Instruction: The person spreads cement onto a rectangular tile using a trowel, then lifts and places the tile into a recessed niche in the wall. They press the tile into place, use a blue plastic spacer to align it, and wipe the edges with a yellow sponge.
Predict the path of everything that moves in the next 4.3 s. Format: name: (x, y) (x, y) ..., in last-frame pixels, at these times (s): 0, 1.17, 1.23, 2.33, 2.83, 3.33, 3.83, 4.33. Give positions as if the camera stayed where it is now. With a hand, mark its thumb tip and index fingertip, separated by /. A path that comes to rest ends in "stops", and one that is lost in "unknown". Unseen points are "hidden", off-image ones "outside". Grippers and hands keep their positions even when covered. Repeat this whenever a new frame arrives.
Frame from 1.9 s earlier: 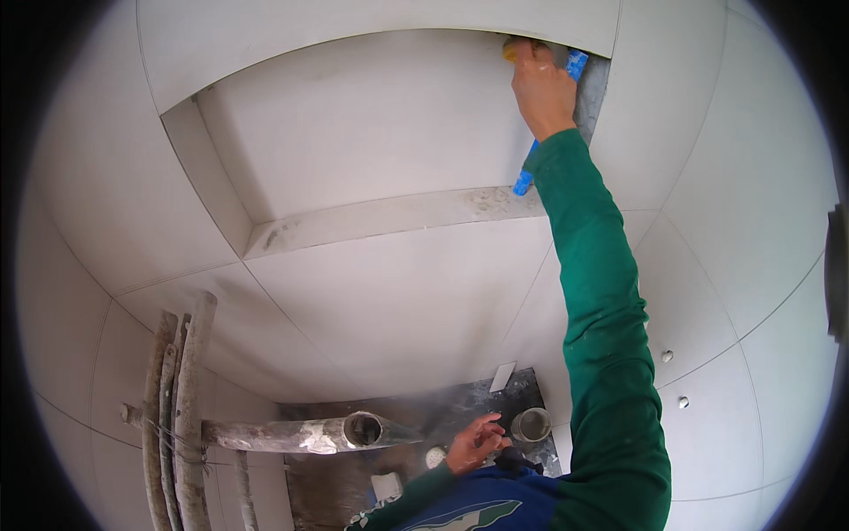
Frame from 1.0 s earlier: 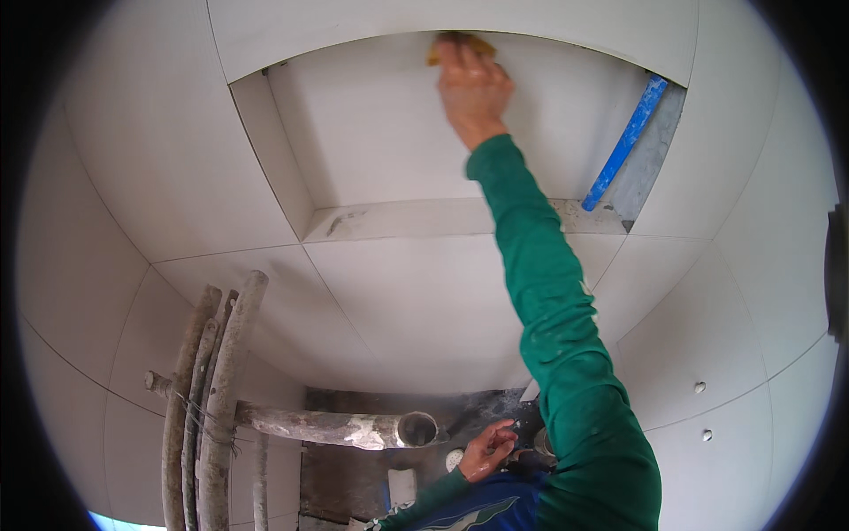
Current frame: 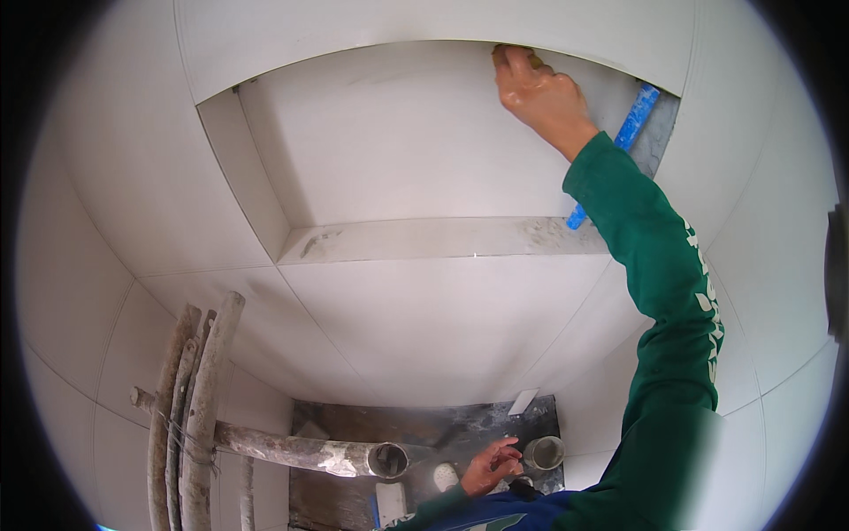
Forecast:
yellow sponge: (527, 58) hidden hidden (548, 452) (542, 453) (556, 439) (576, 416) (655, 181)
left hand: (511, 461)/(512, 440) (539, 461)/(537, 459) (540, 458)/(537, 456) (538, 453)/(542, 456) (540, 455)/(534, 455) (537, 453)/(541, 457) (521, 452)/(518, 444) (559, 389)/(556, 380)
right hand: (524, 73)/(513, 57) (532, 453)/(533, 453) (531, 458)/(531, 457) (542, 453)/(541, 452) (537, 450)/(540, 449) (555, 445)/(551, 451) (579, 413)/(584, 408) (650, 198)/(680, 179)

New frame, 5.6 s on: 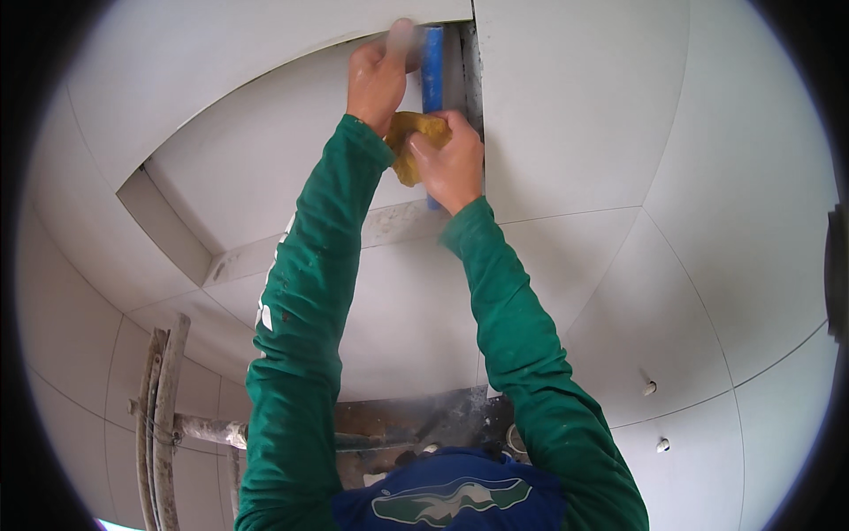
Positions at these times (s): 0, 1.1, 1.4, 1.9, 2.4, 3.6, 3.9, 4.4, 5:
yellow sponge: (414, 142) (426, 94) (449, 51) (451, 67) (443, 57) (462, 61) (444, 140) (405, 194) (424, 144)
blue plastic pipe: (432, 106) (376, 124) (382, 132) (382, 139) (391, 140) (386, 145) (393, 146) (389, 144) (424, 117)
right hand: (411, 139)/(428, 120) (436, 103)/(449, 79) (444, 53)/(430, 53) (463, 72)/(436, 59) (458, 50)/(432, 44) (479, 57)/(455, 41) (464, 115)/(444, 118) (375, 162)/(389, 152) (413, 131)/(432, 132)

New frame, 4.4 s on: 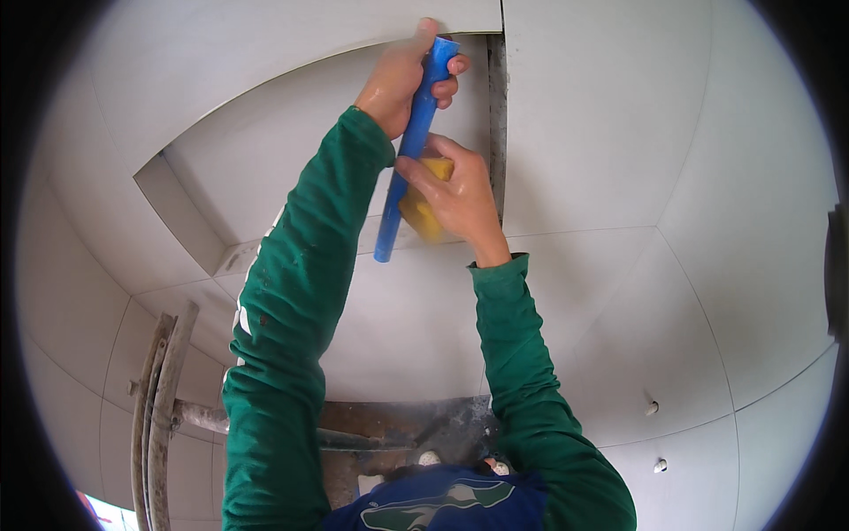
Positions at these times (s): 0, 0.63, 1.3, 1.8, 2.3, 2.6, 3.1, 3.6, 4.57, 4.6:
yellow sponge: (424, 199) (446, 151) hidden hidden hidden hidden (459, 176) (449, 195) (266, 102) (257, 106)
blue plastic pipe: (411, 149) (447, 125) (452, 123) (454, 122) (453, 125) (451, 127) (452, 124) (455, 135) stops
left hand: (432, 18)/(460, 48) (432, 19)/(444, 36) (436, 18)/(459, 39) (462, 51)/(455, 52) (474, 72)/(465, 79) (474, 72)/(464, 74) (479, 95)/(464, 96) (432, 110)/(426, 103) (173, 326)/(155, 274) (175, 329)/(157, 277)
right hand: (397, 166)/(411, 156) (435, 138)/(454, 139) (443, 135)/(463, 133) (440, 134)/(465, 129) (433, 133)/(466, 122) (434, 137)/(463, 117) (445, 175)/(477, 137) (437, 193)/(471, 166) (268, 96)/(275, 92) (259, 100)/(266, 96)

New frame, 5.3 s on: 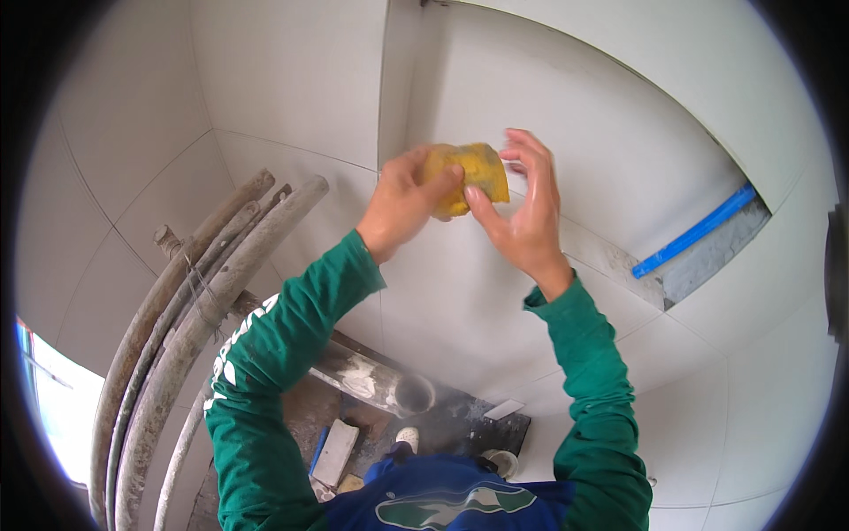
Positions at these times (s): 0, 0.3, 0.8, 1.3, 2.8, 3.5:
yellow sponge: (466, 178) (435, 154) (379, 138) (409, 154) (400, 157) (385, 136)
left hand: (454, 163)/(456, 159) (420, 140)/(425, 137) (353, 141)/(359, 129) (380, 153)/(387, 140) (368, 148)/(378, 141) (361, 138)/(359, 129)
right hand: (468, 192)/(493, 156) (452, 172)/(433, 143) (441, 51)/(430, 14) (434, 41)/(439, 10) (436, 51)/(439, 49) (424, 175)/(419, 146)

